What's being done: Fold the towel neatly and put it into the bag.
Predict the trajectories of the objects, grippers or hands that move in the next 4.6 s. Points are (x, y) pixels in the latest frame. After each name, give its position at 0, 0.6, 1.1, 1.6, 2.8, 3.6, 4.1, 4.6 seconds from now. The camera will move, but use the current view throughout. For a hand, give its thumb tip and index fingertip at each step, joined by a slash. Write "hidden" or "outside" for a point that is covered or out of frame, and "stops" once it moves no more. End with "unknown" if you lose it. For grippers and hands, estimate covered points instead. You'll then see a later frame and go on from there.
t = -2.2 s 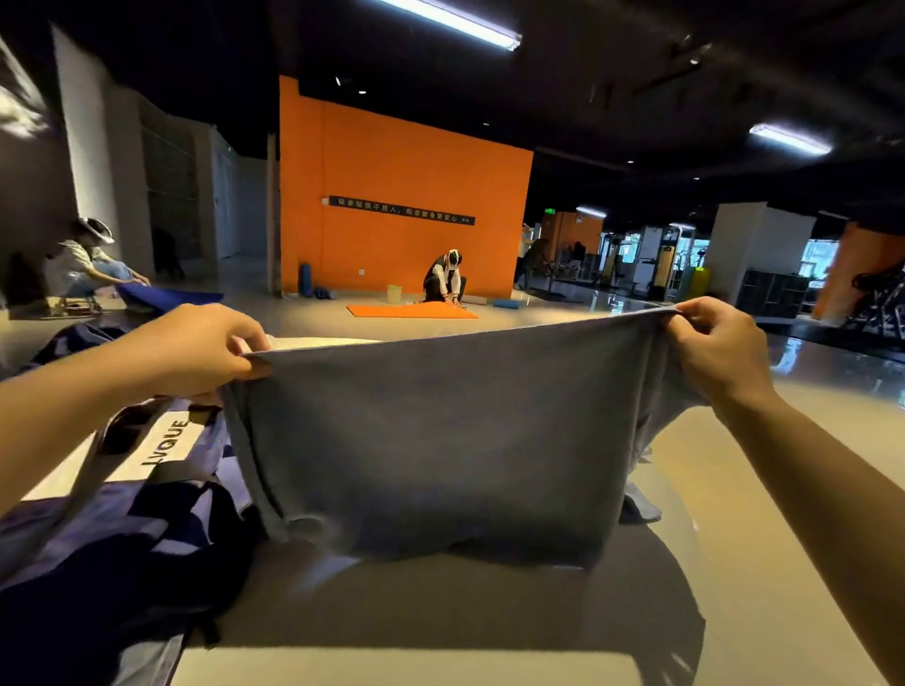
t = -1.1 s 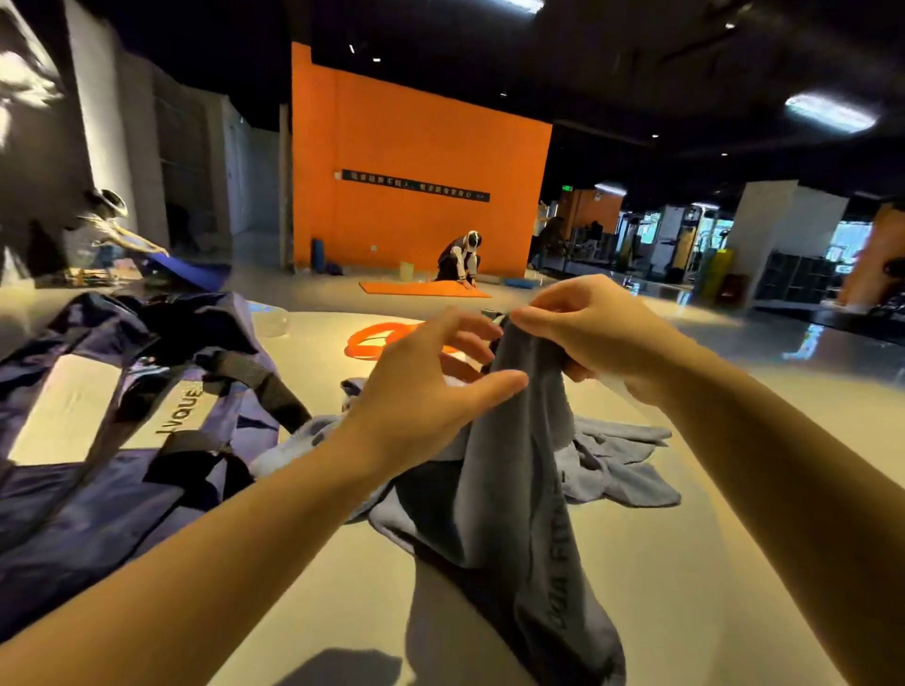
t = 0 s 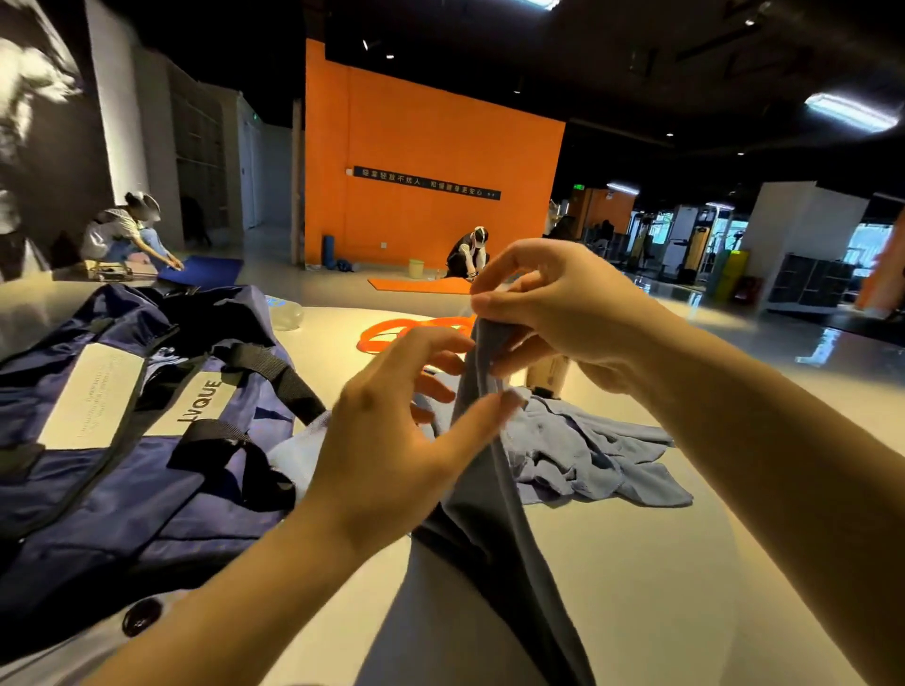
gray-blue Yoga Fitness towel: (481, 502) (432, 514) (439, 390) (413, 216) (502, 197) (455, 427) (465, 556) (459, 603)
left hand: (514, 399)/(480, 339) (433, 383)/(434, 362) (313, 382)/(320, 379) outside (362, 47)/outside (373, 315)/(374, 278) (348, 617)/(366, 613) outside
right hand: (472, 305)/(470, 292) (437, 338)/(447, 328) (641, 174)/(640, 151) outside (678, 52)/outside (579, 297)/(579, 287) (613, 601)/(595, 567) outside

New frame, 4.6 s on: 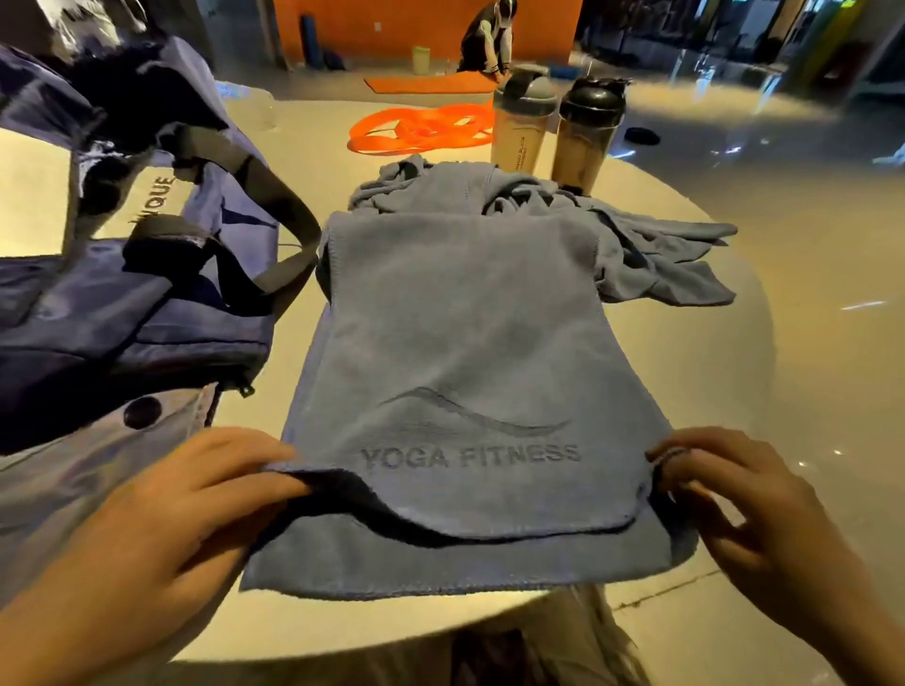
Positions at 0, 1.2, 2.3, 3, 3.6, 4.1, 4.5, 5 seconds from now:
gray-blue Yoga Fitness towel: (467, 396) (469, 357) (463, 337) (492, 151) outside outside (645, 12) (445, 406)
left hand: (269, 533)/(309, 484) (320, 505)/(340, 477) (296, 418)/(297, 378) outside unknown
right hand: (691, 506)/(656, 502) (701, 501)/(644, 455) (692, 387)/(663, 354) outside outside unknown

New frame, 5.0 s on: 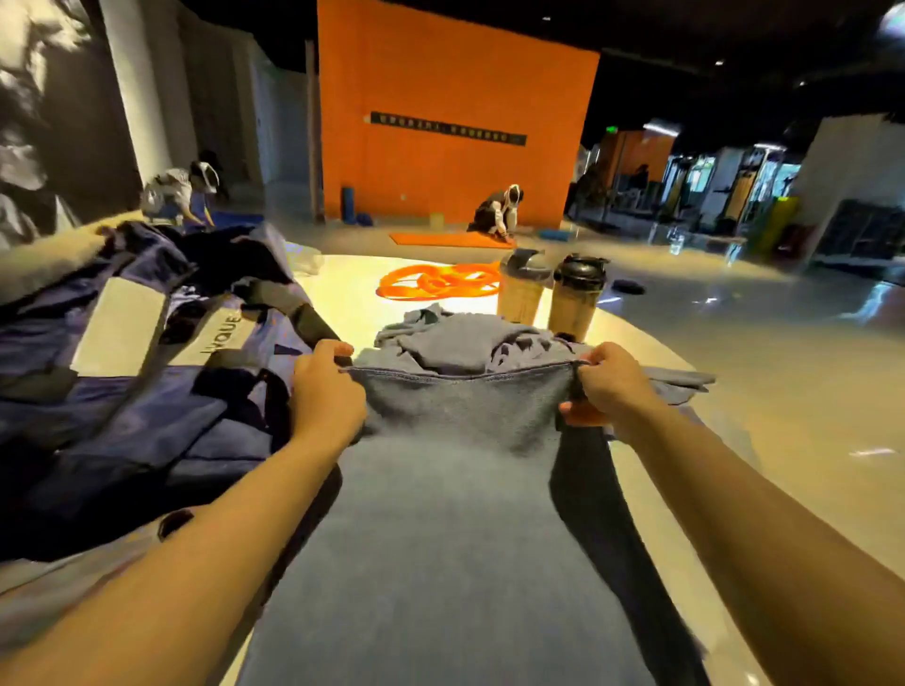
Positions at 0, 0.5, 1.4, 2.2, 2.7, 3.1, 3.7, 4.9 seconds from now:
gray-blue Yoga Fitness towel: (452, 537) (452, 515) (462, 485) (488, 475) (481, 496) (498, 447) (497, 569) (486, 564)
left hand: (333, 376)/(347, 350) (367, 344)/(373, 317) (384, 332)/(386, 311) (363, 515)/(376, 495) (339, 574)/(359, 546) (351, 436)/(369, 400) (363, 467)/(358, 440) (533, 501)/(532, 418)
right hand: (576, 366)/(573, 365) (563, 356)/(563, 348) (569, 335)/(565, 332) (679, 517)/(653, 509) (653, 557)/(634, 541) (675, 412)/(681, 399) (595, 438)/(598, 448) (541, 502)/(545, 464)

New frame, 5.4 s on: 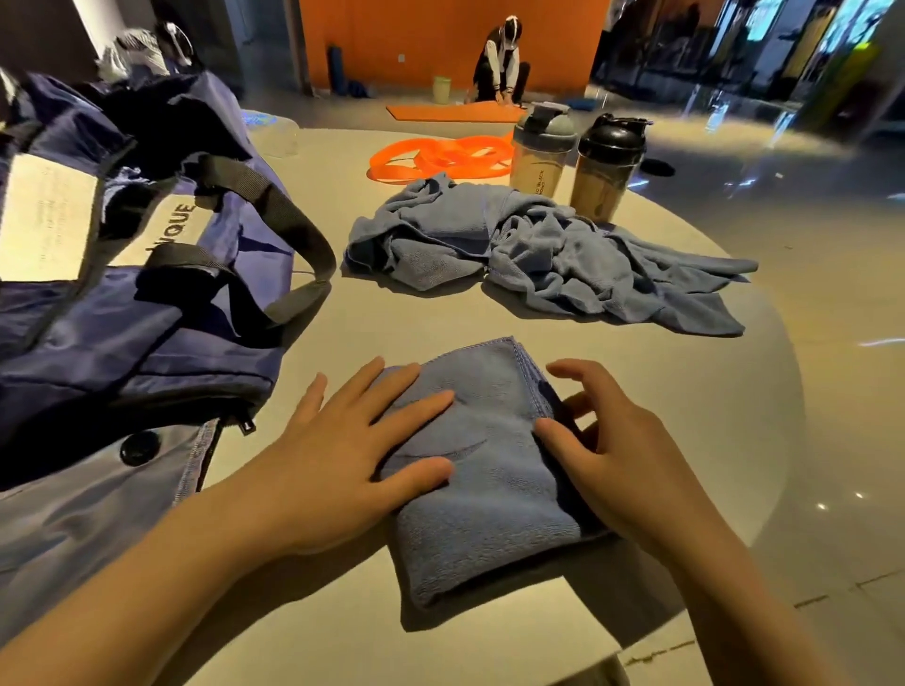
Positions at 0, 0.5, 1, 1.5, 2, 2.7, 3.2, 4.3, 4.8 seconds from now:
gray-blue Yoga Fitness towel: (481, 467) (525, 499) (533, 512) (578, 506) (611, 497) (540, 468) (484, 408) (13, 308) (6, 375)
left hand: (443, 474)/(468, 390) (466, 510)/(462, 495) (534, 511)/(547, 391) (615, 477)/(606, 375) (619, 550)/(586, 363) (514, 462)/(473, 305) (491, 434)/(471, 294) (2, 303)/(11, 231) (5, 387)/outside
right hand: (526, 412)/(537, 350) (552, 400)/(571, 332) (596, 444)/(566, 409) (624, 422)/(632, 359) (629, 413)/(639, 351) (505, 419)/(536, 335) (468, 390)/(512, 273) (124, 317)/(175, 250) (158, 391)/(173, 294)

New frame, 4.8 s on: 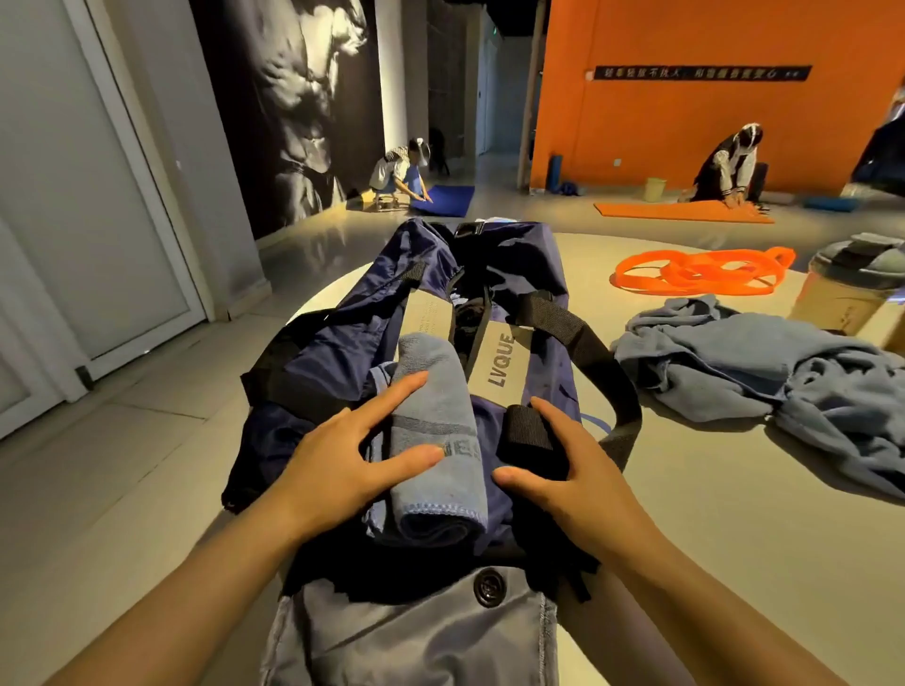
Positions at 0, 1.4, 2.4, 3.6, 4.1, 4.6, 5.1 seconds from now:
gray-blue Yoga Fitness towel: (431, 441) (460, 350) (460, 348) (387, 258) (526, 328) (541, 336) (548, 332)
navy duffel bag: (431, 438) (497, 408) (506, 393) (467, 376) (476, 381) (476, 376) (475, 389)
left hand: (440, 454)/(432, 361) (465, 369)/(461, 288) (472, 373)/(470, 295) (384, 280)/(402, 214) (527, 333)/(553, 270) (554, 333)/(527, 283) (545, 307)/(531, 281)
right hand: (489, 471)/(512, 391) (709, 295)/(707, 181) (648, 278)/(614, 233) (615, 264)/(583, 227) (622, 264)/(595, 229) (630, 271)/(599, 231) (630, 272)/(601, 233)

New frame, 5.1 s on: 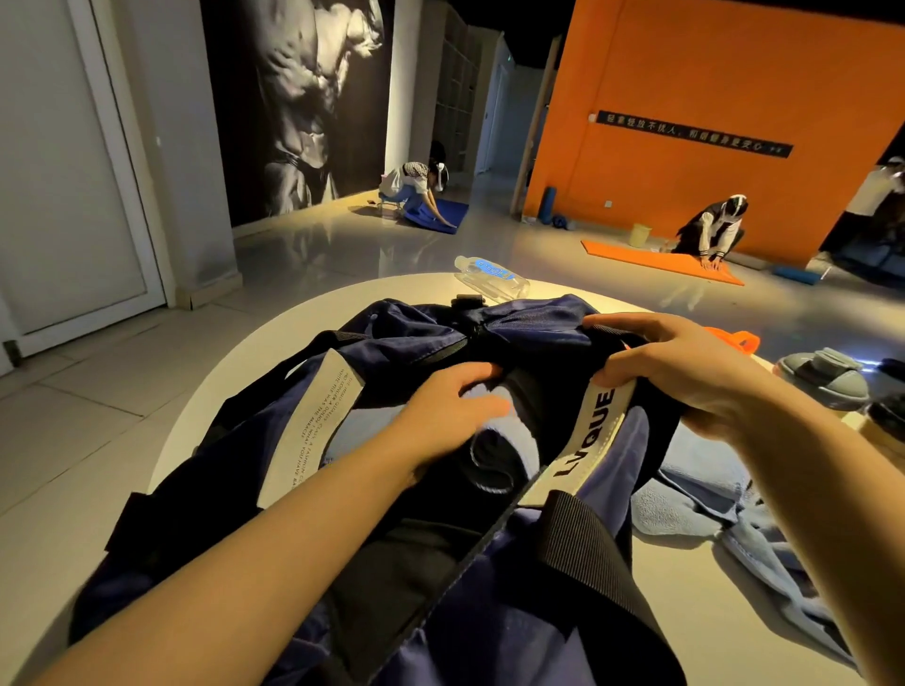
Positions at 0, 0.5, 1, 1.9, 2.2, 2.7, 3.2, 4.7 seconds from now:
gray-blue Yoga Fitness towel: (498, 441) (502, 448) (502, 448) (492, 467) (488, 473) (461, 457) hidden hidden
navy duffel bag: (403, 509) (401, 519) (398, 527) (408, 522) (413, 521) (383, 505) (393, 488) (389, 453)
left hand: (502, 399)/(493, 361) (444, 403)/(446, 387) (435, 409)/(427, 403) (506, 465)/(480, 435) (489, 454)/(474, 435) (322, 304)/(366, 261) (350, 305)/(387, 253) (321, 294)/(354, 239)
right hand: (594, 383)/(571, 331) (600, 390)/(573, 339) (604, 391)/(578, 342) (648, 373)/(600, 327) (614, 389)/(586, 332) (491, 405)/(488, 359) (371, 484)/(383, 413) (336, 376)/(360, 351)

